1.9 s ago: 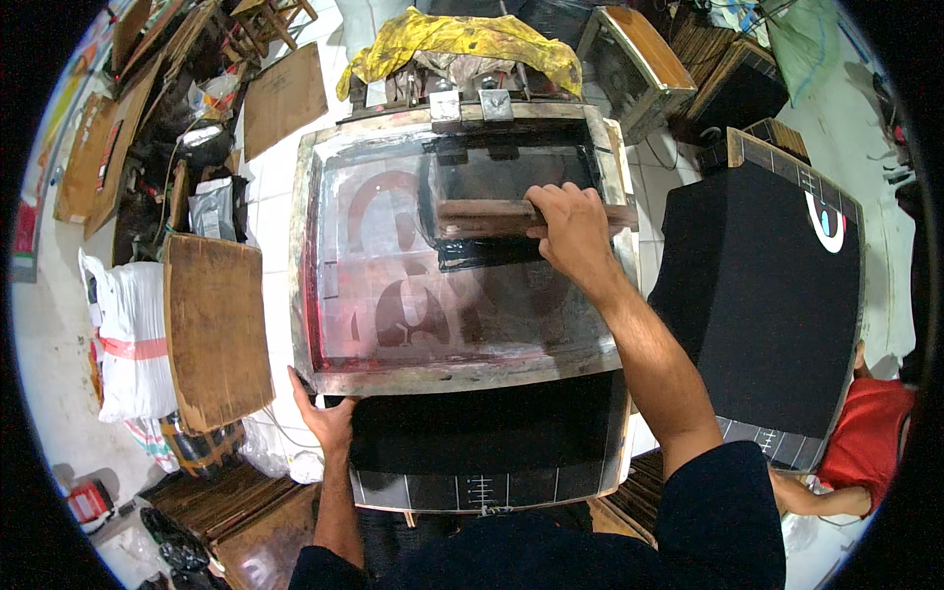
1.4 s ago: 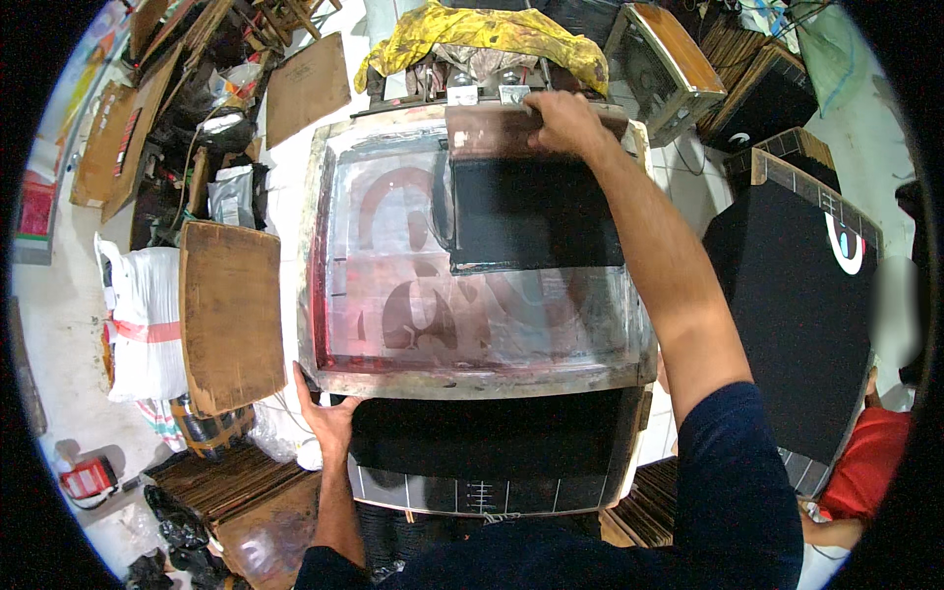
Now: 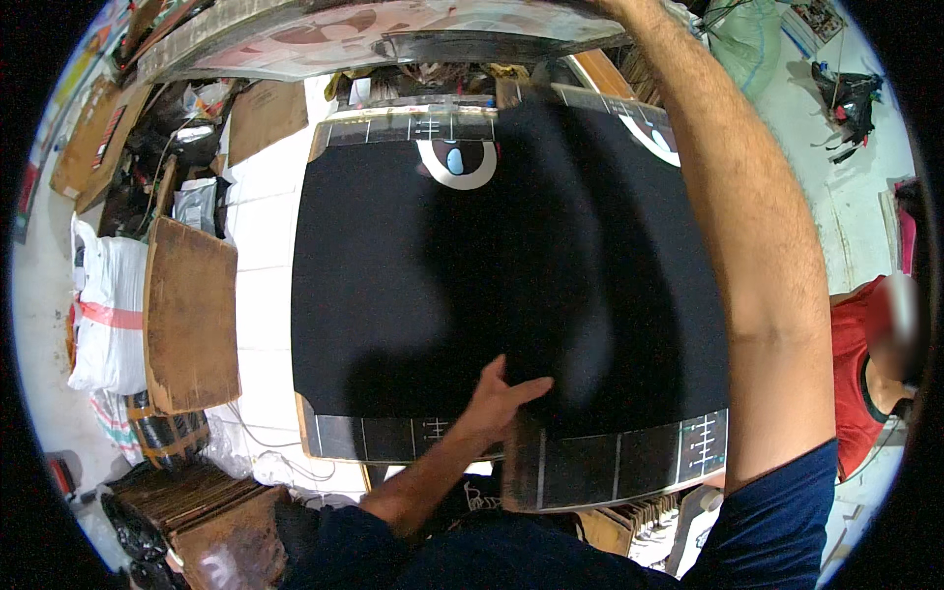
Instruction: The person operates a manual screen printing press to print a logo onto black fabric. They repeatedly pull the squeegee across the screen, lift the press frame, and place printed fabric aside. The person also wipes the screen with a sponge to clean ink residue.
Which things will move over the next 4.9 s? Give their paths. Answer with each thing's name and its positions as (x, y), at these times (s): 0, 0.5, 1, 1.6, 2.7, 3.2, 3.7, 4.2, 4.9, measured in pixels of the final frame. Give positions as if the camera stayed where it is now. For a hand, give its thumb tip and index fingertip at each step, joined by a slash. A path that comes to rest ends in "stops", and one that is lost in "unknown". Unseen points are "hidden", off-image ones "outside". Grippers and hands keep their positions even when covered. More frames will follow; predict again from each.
wooden squeegee: hidden hidden hidden hidden hidden (482, 24) (482, 24) (460, 98) (459, 118)
screen printing frame: (398, 35) (389, 27) (381, 22) (377, 24) (382, 15) (413, 67) (423, 213) (417, 225) (420, 225)
board with black printed fabric: (612, 295) (476, 326) (424, 331) (390, 309) (428, 285) (426, 309) stops
left hand: (548, 383)/(508, 362) (381, 454)/(374, 424) (309, 457)/(310, 421) (291, 401)/(286, 394) (321, 378)/(292, 378) (268, 288)/(248, 277) (312, 313)/(335, 331) (289, 322)/(267, 331) (289, 323)/(272, 332)
right hand: outside outside outside outside outside (538, 6)/(556, 12) (481, 190)/(491, 157) (462, 135)/(464, 116) (478, 197)/(475, 177)

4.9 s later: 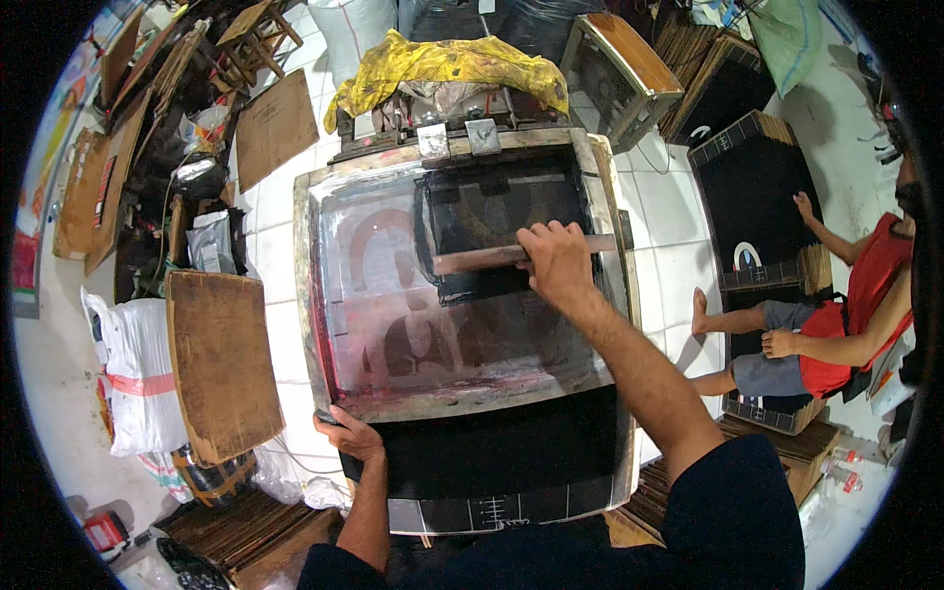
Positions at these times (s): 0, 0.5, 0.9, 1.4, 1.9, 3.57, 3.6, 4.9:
wooden squeegee: (524, 254) (510, 188) (531, 290) (535, 259) (513, 202) hidden hidden hidden
screen printing frame: (460, 277) (453, 285) (457, 273) (460, 280) (458, 283) (432, 69) (435, 56) (358, 42)
left hand: (330, 407)/(314, 411) (330, 409)/(312, 415) (364, 407)/(307, 400) (362, 417)/(294, 401) (362, 422)/(290, 403) (421, 504)/(419, 497) (422, 504)/(418, 496) outside
right hand: (529, 259)/(524, 238) (516, 201)/(513, 179) (539, 280)/(530, 269) (537, 250)/(528, 228) (523, 205)/(513, 177) outside outside outside

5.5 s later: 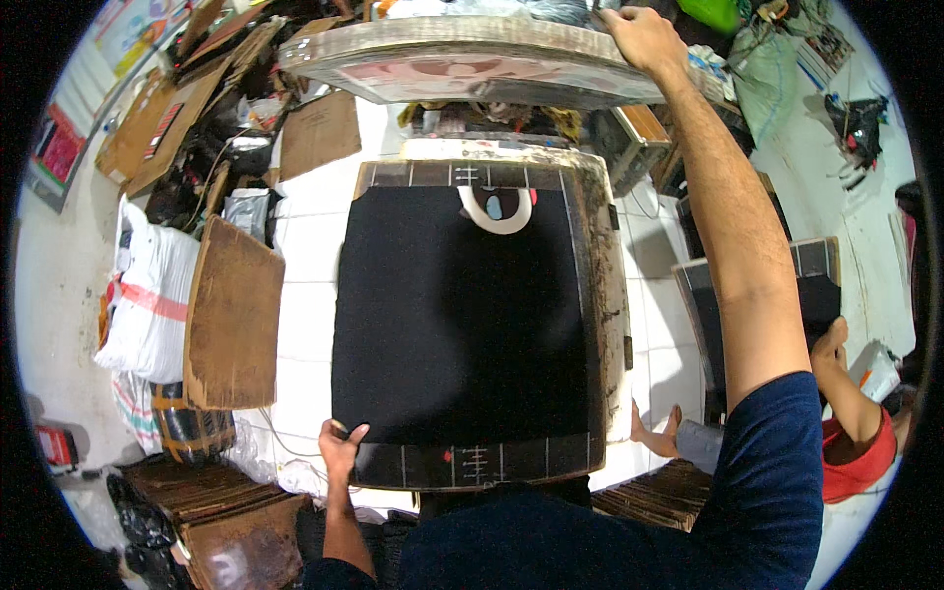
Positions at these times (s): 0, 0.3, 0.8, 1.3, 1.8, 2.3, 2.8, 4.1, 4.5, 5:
wooden squeegee: hidden hidden hidden (571, 90) (571, 90) (541, 139) (547, 169) (557, 198) (552, 198) (530, 148)
screen printing frame: (472, 65) (485, 68) (479, 64) (520, 124) (480, 240) (486, 251) stops
board with black printed fabric and red mark: (465, 322) (498, 311) (498, 304) (527, 314) stops
left hand: (365, 427)/(345, 431) (389, 413)/(366, 418) (386, 401)/(353, 402) (352, 301)/(337, 295) (386, 319)/(400, 338) (367, 322)/(335, 328) (367, 323)/(341, 331) (404, 334)/(341, 310) (395, 337)/(335, 309) (399, 341)/(330, 311)
right hand: (608, 13)/(621, 21) (606, 8)/(624, 20) outside/(626, 2) (605, 82)/(612, 91) (545, 210)/(559, 178) (529, 167)/(532, 151) (538, 211)/(538, 196) (547, 227)/(542, 220) (547, 231)/(544, 211) (531, 154)/(526, 132)

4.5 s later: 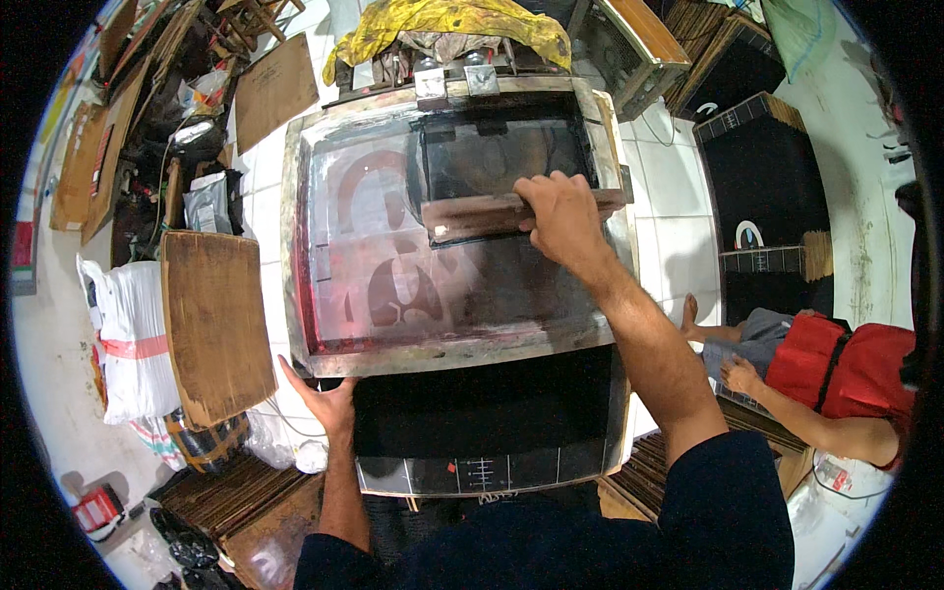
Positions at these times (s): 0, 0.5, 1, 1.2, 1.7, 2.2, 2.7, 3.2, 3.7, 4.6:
wooden squeegee: (524, 211) (498, 92) (486, 52) (486, 52) hidden hidden hidden hidden hidden hidden
screen printing frame: (454, 229) (453, 231) (450, 218) (389, 174) outside outside outside (463, 1) outside (352, 12)
board with black printed fabric: hidden hidden hidden hidden hidden hidden (195, 450) (225, 415) (408, 342) (468, 320)
left hand: (352, 370)/(279, 355) (357, 376)/(275, 358) (295, 361)/(198, 351) (267, 359)/(242, 348) (419, 455)/(418, 451) (369, 449)/(376, 451) (217, 567)/(213, 565) (229, 550)/(231, 544) (329, 446)/(339, 461) (352, 430)/(333, 435)
right hand: (530, 220)/(522, 193) (504, 96)/(494, 66) (538, 288)/(571, 245) (584, 40)/(624, 28) outside outside outside unknown

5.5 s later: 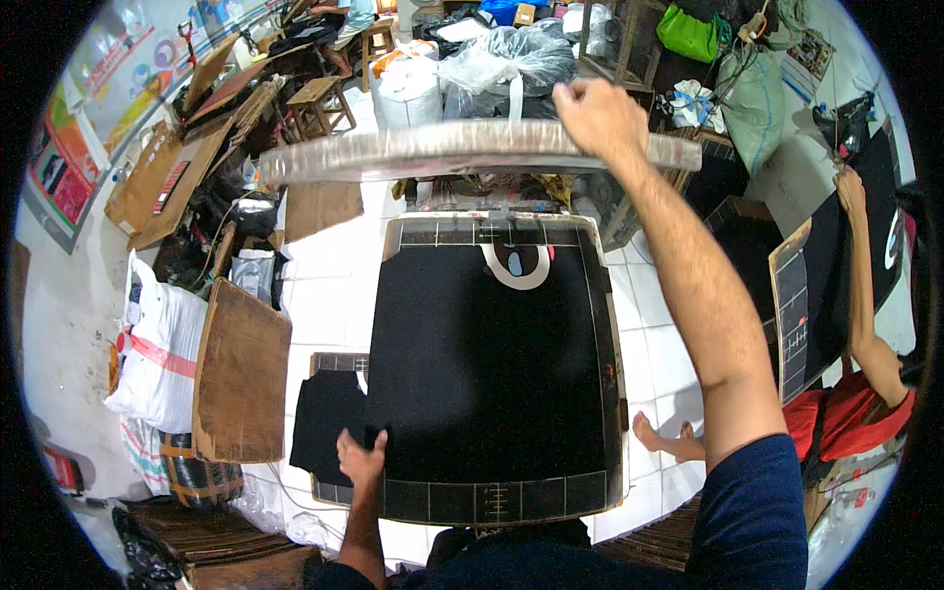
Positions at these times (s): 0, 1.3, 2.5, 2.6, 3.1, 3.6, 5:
wooden squeegee: hidden (515, 234) (532, 285) (533, 291) (527, 254) (532, 306) (519, 217)
screen printing frame: (479, 150) (476, 322) (482, 319) (482, 316) (479, 321) (481, 315) (476, 311)
board with black printed fabric: (494, 366) (499, 450) stops
left hand: (384, 434)/(347, 427) (365, 401)/(337, 401) (369, 400)/(344, 402) (370, 400)/(344, 403) (367, 402)/(342, 402) (397, 404)/(342, 394) (394, 410)/(332, 376)
right hand: (562, 96)/(572, 105) (511, 240)/(507, 226) (537, 299)/(530, 275) (539, 300)/(532, 280) (528, 265)/(524, 245) (539, 315)/(531, 302) (518, 253)/(524, 231)

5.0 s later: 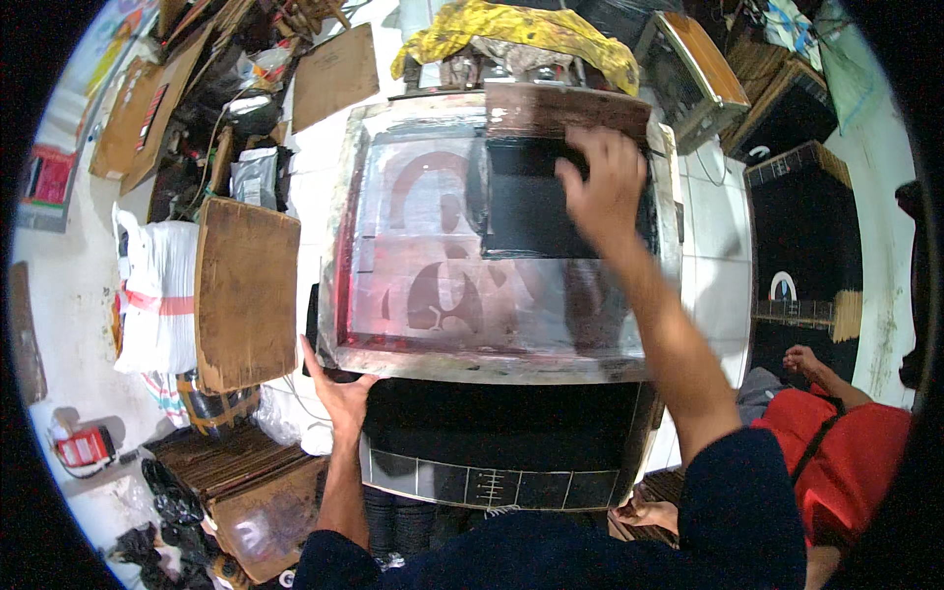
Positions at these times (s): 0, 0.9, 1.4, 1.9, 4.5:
screen printing frame: (494, 239) (512, 84) hidden hidden (455, 16)
board with black printed fabric: (311, 324) (311, 324) (311, 324) (393, 337) (338, 373)
left hand: (378, 372)/(300, 336) (348, 426)/(341, 422) (354, 403)/(338, 403) (348, 397)/(342, 401) (320, 452)/(316, 451)
right hand: (560, 168)/(572, 137) (657, 62)/(683, 23) (590, 395)/(618, 360) (561, 404)/(583, 375) unknown

